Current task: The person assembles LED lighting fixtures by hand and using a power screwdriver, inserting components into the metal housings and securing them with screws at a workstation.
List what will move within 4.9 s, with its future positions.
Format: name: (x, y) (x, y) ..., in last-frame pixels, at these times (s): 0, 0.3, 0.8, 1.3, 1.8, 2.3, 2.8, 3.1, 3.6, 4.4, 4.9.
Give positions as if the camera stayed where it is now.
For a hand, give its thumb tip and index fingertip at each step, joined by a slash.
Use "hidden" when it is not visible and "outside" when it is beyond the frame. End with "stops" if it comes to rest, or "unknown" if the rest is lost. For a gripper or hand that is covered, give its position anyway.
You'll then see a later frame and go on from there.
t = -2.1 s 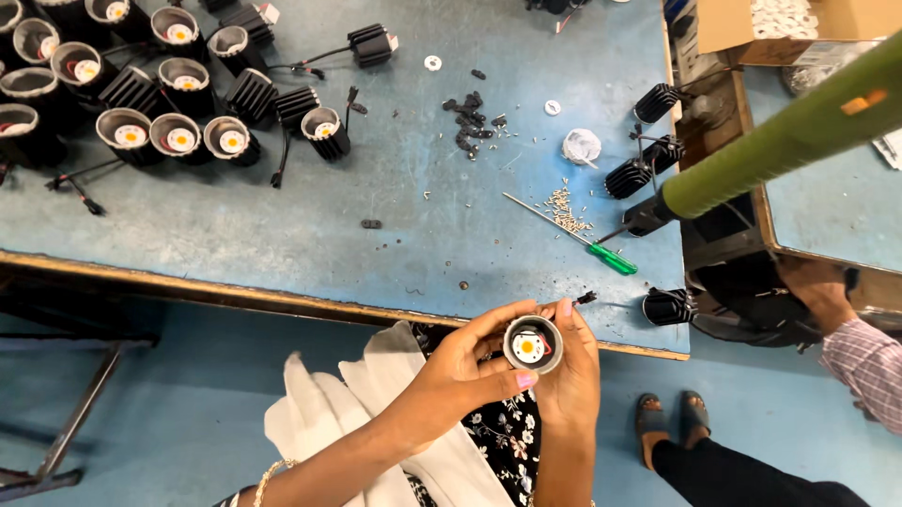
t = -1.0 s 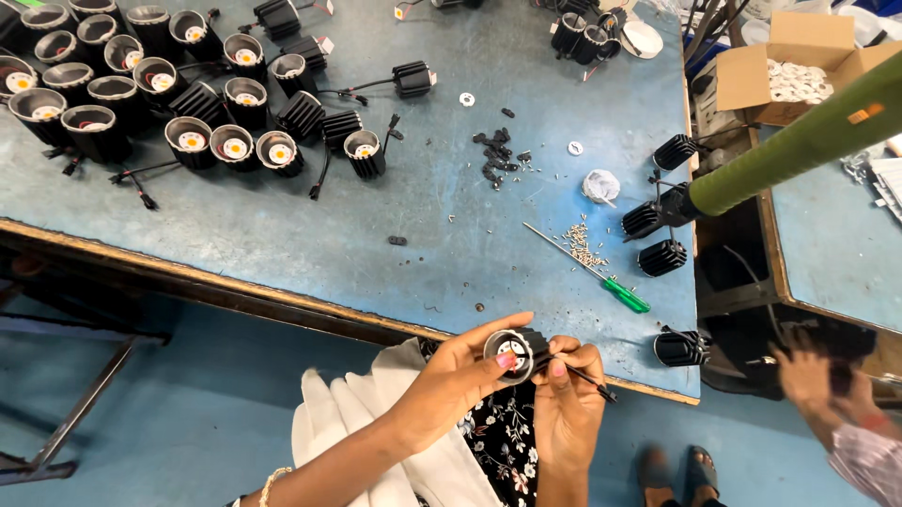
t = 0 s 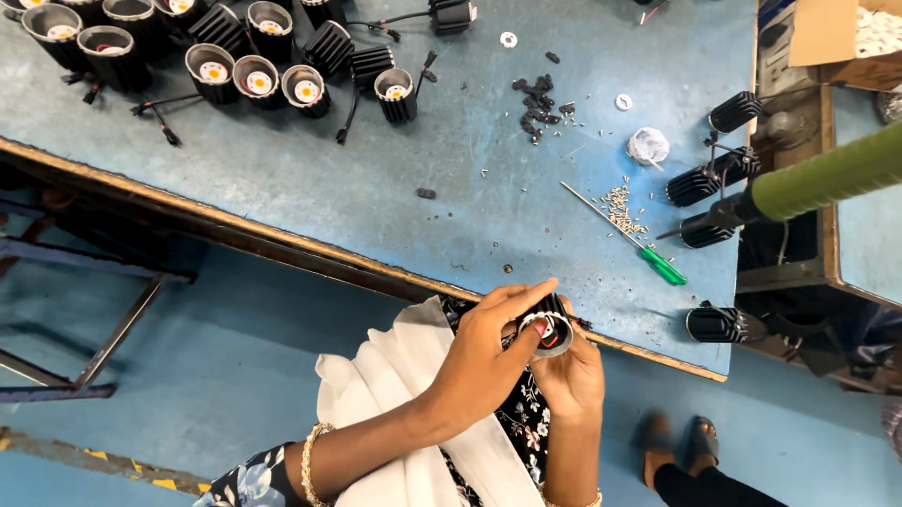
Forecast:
black finned LED housing with cable: (544, 325) (542, 324) (548, 309) (532, 289) (519, 261) (515, 258) (518, 256) (518, 256) (515, 257) (513, 263) (510, 263)
left hand: (534, 329)/(554, 283) (533, 327)/(549, 278) (535, 317)/(548, 265) (531, 287)/(536, 261) (529, 264)/(525, 232) (504, 283)/(516, 254) (498, 280)/(512, 258) (498, 281)/(509, 262) (494, 282)/(505, 263) (508, 286)/(513, 260) (517, 290)/(511, 263)
right hand: (569, 326)/(558, 303) (569, 318)/(550, 314) (561, 341)/(573, 326) (542, 307)/(549, 297) (536, 269)/(538, 263) (527, 264)/(532, 260) (529, 263)/(541, 264) (530, 263)/(534, 260) (524, 261)/(537, 265) (520, 266)/(534, 277) (542, 306)/(537, 294)

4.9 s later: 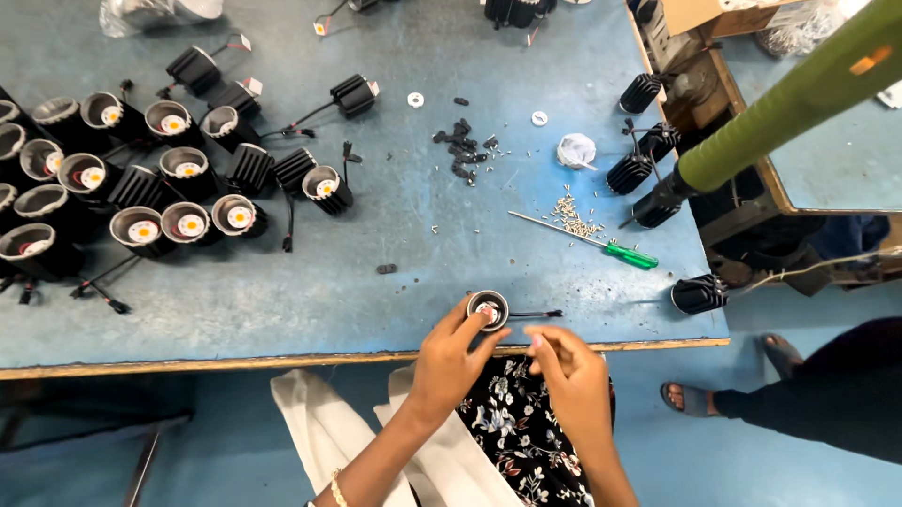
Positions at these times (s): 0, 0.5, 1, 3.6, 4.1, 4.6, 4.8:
black finned LED housing with cable: (488, 311) (508, 346) (494, 344) (499, 347) (522, 336) (513, 317) (514, 301)
left hand: (504, 334)/(489, 311) (508, 370)/(490, 363) (493, 359)/(472, 361) (497, 380)/(480, 376) (518, 370)/(493, 367) (514, 331)/(491, 338) (512, 331)/(491, 337)
right hand: (532, 339)/(524, 328) (544, 368)/(551, 355) (556, 362)/(530, 368) (529, 377)/(525, 387) (527, 353)/(524, 362) (507, 322)/(506, 332) (505, 310)/(503, 322)

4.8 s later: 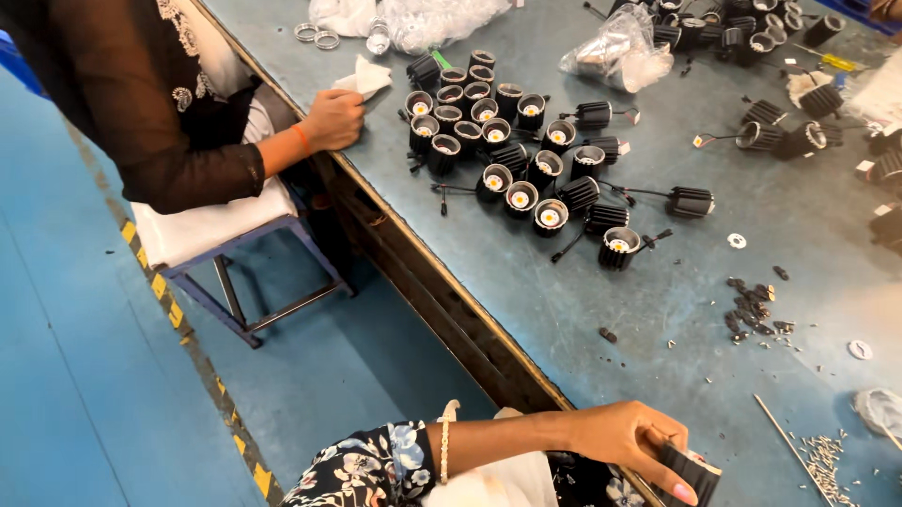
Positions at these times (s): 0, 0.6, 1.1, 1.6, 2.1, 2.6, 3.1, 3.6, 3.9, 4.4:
black finned LED housing with cable: (686, 475) (733, 402) (746, 389) (752, 402) (746, 401) (738, 404) (743, 405) (752, 425) (735, 499) outside
left hand: (681, 495)/(649, 477) (752, 423)/(716, 417) (771, 409)/(732, 401) (774, 436)/(730, 410) (770, 422)/(721, 410) (761, 426)/(710, 415) (768, 421)/(719, 416) (792, 449)/(748, 427) outside/(765, 503) outside
right hand: (656, 472)/(644, 481) (751, 438)/(730, 444) (754, 427)/(727, 421) (748, 434)/(736, 443) (745, 439)/(725, 441) (734, 443)/(713, 455) (731, 450)/(715, 456) (749, 483)/(715, 476) outside outside

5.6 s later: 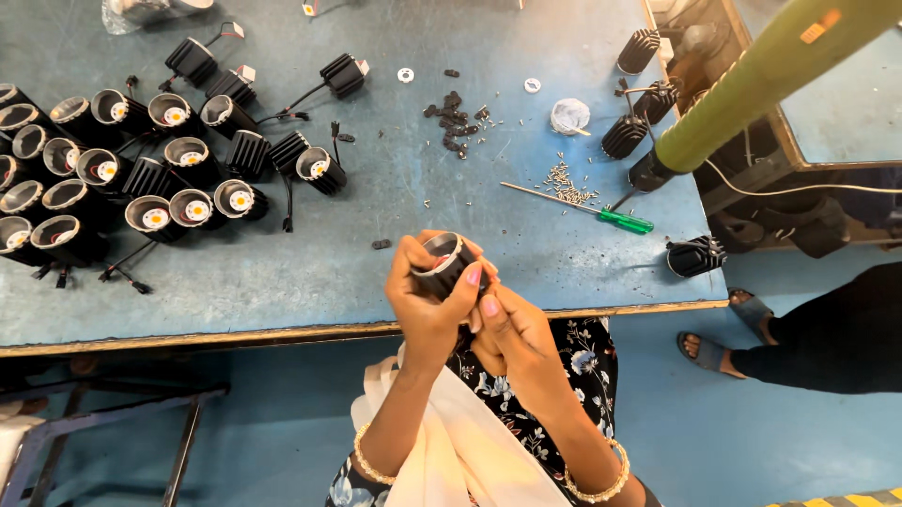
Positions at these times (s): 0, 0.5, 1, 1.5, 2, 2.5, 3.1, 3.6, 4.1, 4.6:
black finned LED housing with cable: (447, 268) (402, 295) (405, 311) (398, 309) (393, 302) (401, 306) (530, 394) (530, 376) (530, 369) (488, 314)
left hand: (474, 262)/(437, 270) (436, 284)/(385, 300) (436, 304)/(383, 318) (428, 304)/(379, 316) (421, 301)/(372, 313) (430, 305)/(377, 316) (537, 391)/(501, 391) (525, 412)/(506, 379) (515, 421)/(502, 366) (465, 391)/(454, 349)
right hand: (495, 298)/(478, 328) (473, 331)/(456, 364) (477, 358)/(459, 390) (481, 361)/(464, 393) (480, 364)/(466, 394) (489, 365)/(475, 396) (530, 392)/(524, 368) (544, 365)/(528, 341) (555, 364)/(527, 342) (511, 328)/(502, 293)

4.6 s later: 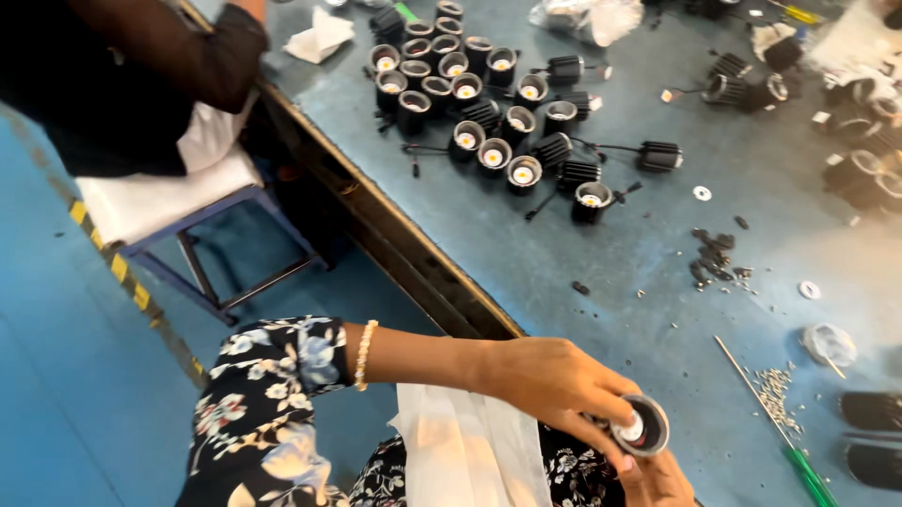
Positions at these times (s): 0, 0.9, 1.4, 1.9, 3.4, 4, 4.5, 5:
black finned LED housing with cable: (637, 425) (679, 435) (670, 434) (666, 433) (663, 427) (670, 431) stops
left hand: (605, 467)/(616, 427) (660, 449)/(672, 429) (642, 429)/(659, 416) (642, 430)/(670, 417) (629, 429)/(633, 420) (640, 420)/(670, 416) (648, 435)/(656, 421) (639, 429)/(666, 422)
right hand: (625, 453)/(638, 418) (658, 448)/(692, 425) (640, 438)/(678, 430) (636, 435)/(671, 431) (639, 440)/(675, 428) (638, 435)/(675, 432) stops

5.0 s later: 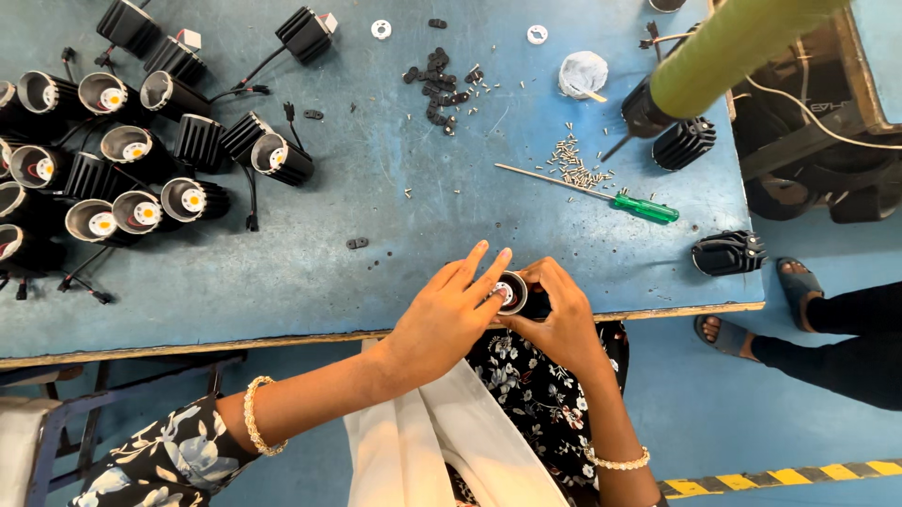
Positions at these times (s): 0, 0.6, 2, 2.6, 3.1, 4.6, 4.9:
black finned LED housing with cable: (512, 293) (506, 283) (499, 309) (500, 308) (502, 303) stops
left hand: (483, 316)/(498, 289) (476, 326)/(481, 295) (468, 330)/(488, 311) (466, 328)/(476, 307) (473, 330)/(483, 304) (468, 310)/(486, 300) (479, 309)/(480, 300)
right hand: (495, 316)/(519, 286) (514, 300)/(495, 262) (507, 327)/(508, 287) (506, 326)/(506, 288) (505, 323)/(508, 281) (515, 327)/(514, 314) (512, 329)/(515, 310)

